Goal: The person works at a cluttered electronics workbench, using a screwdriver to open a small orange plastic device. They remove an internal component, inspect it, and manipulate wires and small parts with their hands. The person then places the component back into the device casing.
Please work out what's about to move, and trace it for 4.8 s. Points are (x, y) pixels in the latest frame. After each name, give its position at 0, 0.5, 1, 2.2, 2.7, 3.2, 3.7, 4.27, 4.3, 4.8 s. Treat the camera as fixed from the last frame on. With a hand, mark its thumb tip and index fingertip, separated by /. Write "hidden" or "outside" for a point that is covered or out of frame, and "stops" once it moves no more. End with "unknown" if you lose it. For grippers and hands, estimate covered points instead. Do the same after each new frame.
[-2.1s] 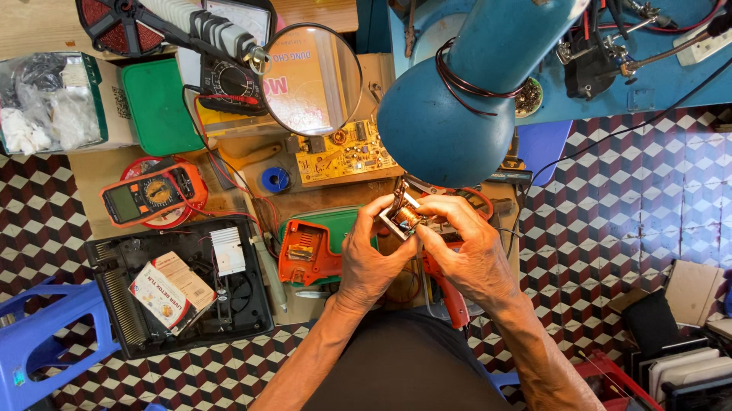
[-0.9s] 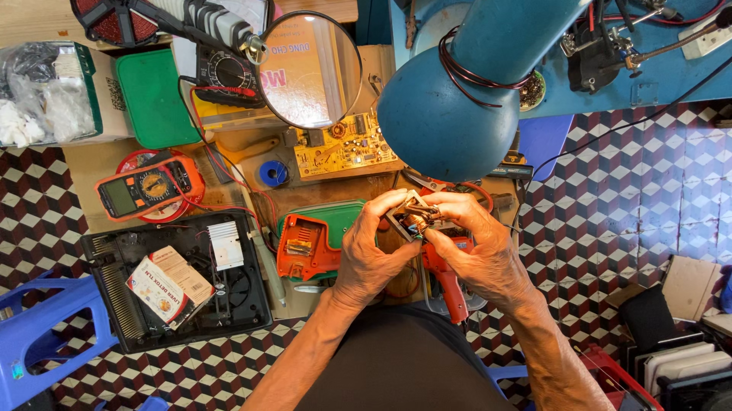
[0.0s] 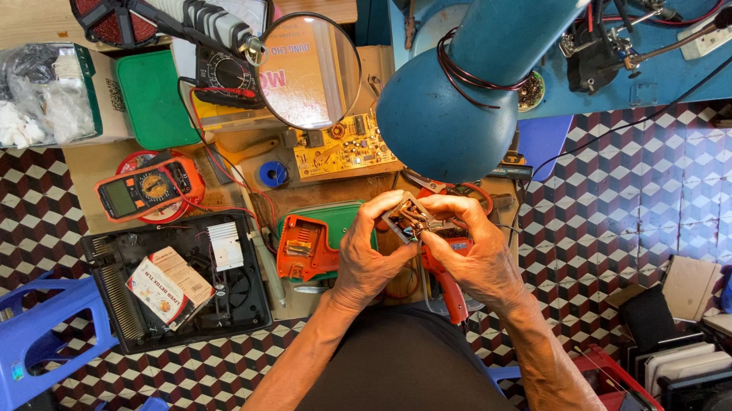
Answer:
copper coil transformer with metal prongs: (408, 219) (401, 211) (400, 210) (416, 224) (412, 228) (412, 214) (411, 205) (411, 202) (411, 202) (410, 196)
left hand: (419, 244)/(397, 197) (414, 231)/(391, 192) (407, 224)/(393, 191) (429, 249)/(403, 197) (427, 246)/(403, 207) (422, 228)/(397, 188) (420, 216)/(395, 175) stops
right hand: (425, 236)/(431, 203) (424, 230)/(425, 205) (430, 219)/(422, 203) (447, 232)/(434, 204) (446, 230)/(434, 202) (443, 214)/(443, 180) (440, 202)/(443, 169) (436, 205)/(439, 167) (436, 205)/(439, 166) (432, 208)/(435, 179)

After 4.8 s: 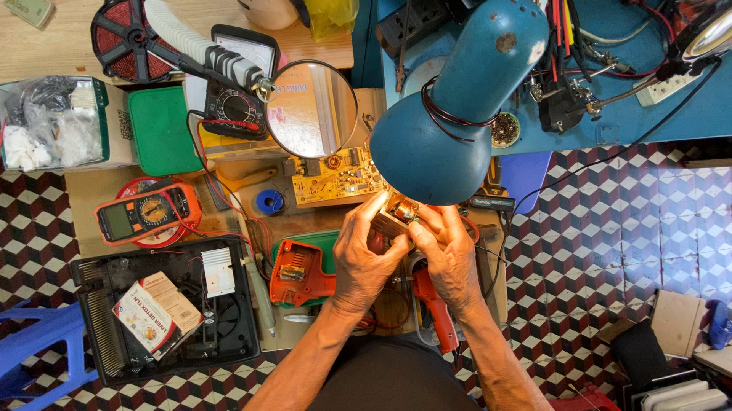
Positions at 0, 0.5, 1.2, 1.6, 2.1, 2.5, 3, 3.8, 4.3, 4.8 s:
copper coil transformer with metal prongs: (397, 215) (398, 216) (402, 218) (403, 220) (402, 231) (402, 236) (405, 239) (402, 243) (402, 251) (401, 250)
left hand: (402, 233)/(382, 195) (405, 233)/(382, 196) (407, 239)/(382, 197) (403, 241)/(382, 199) (397, 250)/(384, 203) (397, 254)/(384, 208) (403, 258)/(388, 210) (403, 268)/(393, 219) (398, 273)/(395, 224) (397, 275)/(392, 224)
right hand: (416, 226)/(419, 201) (415, 229)/(421, 198) (399, 236)/(431, 195) (397, 241)/(440, 198) (393, 252)/(422, 214) (394, 257)/(413, 216) (395, 260)/(416, 220) (421, 227)/(411, 224) (416, 249)/(412, 235) (417, 250)/(414, 235)

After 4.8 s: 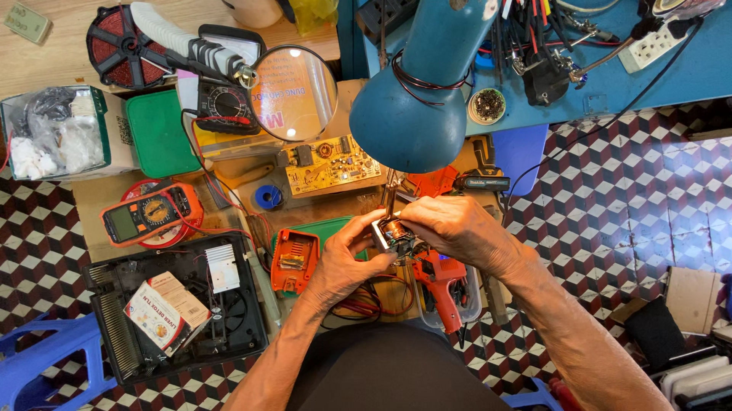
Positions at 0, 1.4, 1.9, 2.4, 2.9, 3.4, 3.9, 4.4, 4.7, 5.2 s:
copper coil transformer with metal prongs: (395, 234) (363, 239) (362, 240) (377, 242) (383, 246) (375, 246) (349, 262) (338, 264) (356, 241) (346, 235)
orange plastic casing half: (295, 260) (295, 260) (295, 260) (295, 260) (295, 260) (295, 260) (295, 260) (295, 260) (309, 263) (317, 253)
left hand: (392, 259)/(385, 210) (362, 267)/(357, 222) (356, 266)/(358, 219) (365, 265)/(373, 216) (369, 259)/(380, 220) (367, 257)/(368, 222) (357, 282)/(346, 251) (342, 288)/(323, 257) (276, 281)/(253, 270) (285, 272)/(278, 267)
right hand: (409, 232)/(405, 217) (375, 279)/(377, 218) (376, 272)/(373, 216) (400, 256)/(391, 214) (403, 251)/(397, 215) (397, 254)/(385, 219) (367, 293)/(346, 238) (350, 284)/(341, 232) (357, 260)/(366, 208) (349, 253)/(348, 207)

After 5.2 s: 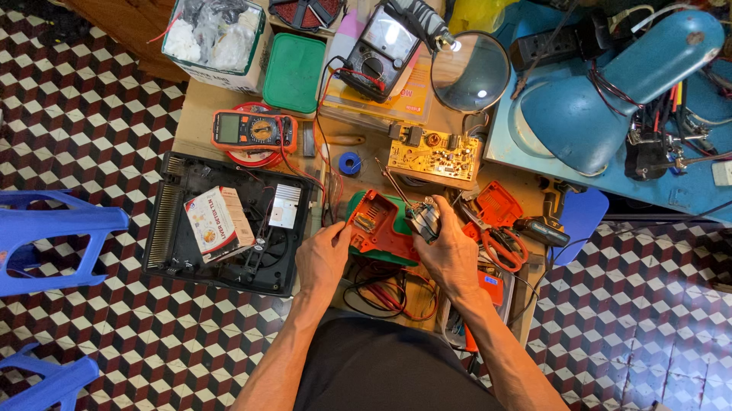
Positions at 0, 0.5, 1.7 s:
copper coil transformer with metal prongs: (423, 218) (417, 219) (406, 222)
left hand: (350, 227)/(342, 222) (341, 236)/(336, 230) (335, 218)/(329, 202)

